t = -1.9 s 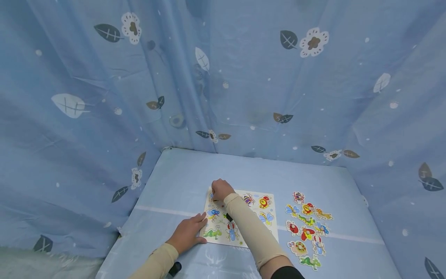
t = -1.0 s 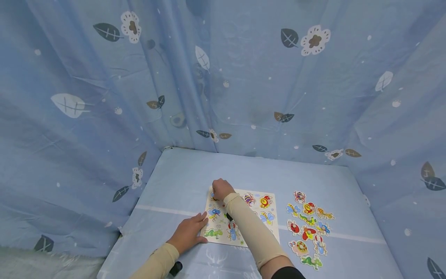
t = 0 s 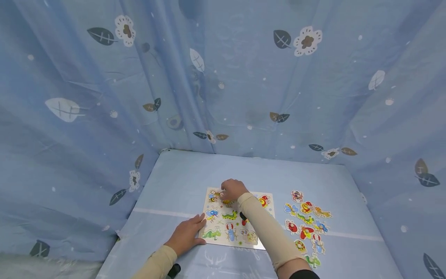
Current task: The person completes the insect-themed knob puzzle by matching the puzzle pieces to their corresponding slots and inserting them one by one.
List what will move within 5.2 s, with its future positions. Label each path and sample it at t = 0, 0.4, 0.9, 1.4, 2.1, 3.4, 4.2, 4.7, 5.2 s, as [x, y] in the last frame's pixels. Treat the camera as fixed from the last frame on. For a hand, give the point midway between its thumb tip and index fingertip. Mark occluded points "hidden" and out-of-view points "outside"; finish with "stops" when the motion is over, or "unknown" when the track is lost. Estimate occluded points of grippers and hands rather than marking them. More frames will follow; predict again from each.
purple spider puzzle piece: [298, 196] [298, 196] [298, 196] [297, 196] [297, 195] [284, 195] [256, 196] [246, 201] [245, 200]
right hand: [219, 195] [243, 193] [268, 196] [284, 195] [295, 198] [283, 195] [255, 196] [246, 200] [244, 201]

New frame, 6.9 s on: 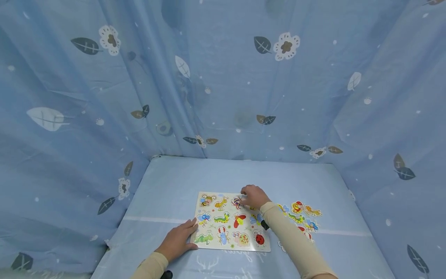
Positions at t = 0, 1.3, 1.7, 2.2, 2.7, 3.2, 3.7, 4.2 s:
blue dragonfly puzzle piece: [284, 208] [284, 208] [280, 209] [279, 208] [276, 208] [262, 212] [255, 217] [254, 218]
right hand: [238, 200] [275, 207] [280, 212] [280, 212] [276, 211] [263, 214] [256, 220] [255, 222]

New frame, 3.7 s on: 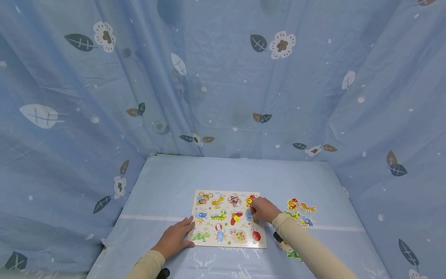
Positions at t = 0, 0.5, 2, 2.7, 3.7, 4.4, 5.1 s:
red ladybug puzzle piece: hidden hidden hidden [278, 221] [275, 221] [258, 229] [256, 233]
right hand: [253, 217] [251, 219] [254, 219] [272, 224] [273, 224] [256, 232] [252, 236]

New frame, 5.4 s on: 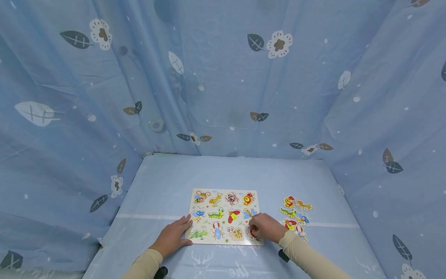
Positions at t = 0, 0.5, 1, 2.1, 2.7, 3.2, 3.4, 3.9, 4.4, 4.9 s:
red and yellow bug puzzle piece: [289, 201] [289, 201] [289, 201] [289, 201] [289, 201] [289, 201] [289, 202] [288, 202] [288, 201] [273, 199]
right hand: [249, 234] [248, 233] [248, 234] [251, 232] [273, 211] [287, 201] [289, 201] [287, 200] [286, 201] [272, 198]

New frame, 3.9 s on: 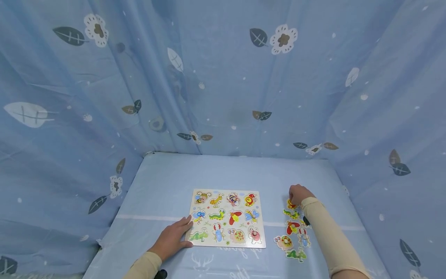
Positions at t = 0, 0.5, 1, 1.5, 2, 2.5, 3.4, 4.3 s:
red and yellow bug puzzle piece: [291, 204] [291, 203] [275, 201] [250, 201] stops
right hand: [290, 201] [289, 202] [274, 200] [252, 200] [247, 201] [246, 200] [251, 201] [302, 204]

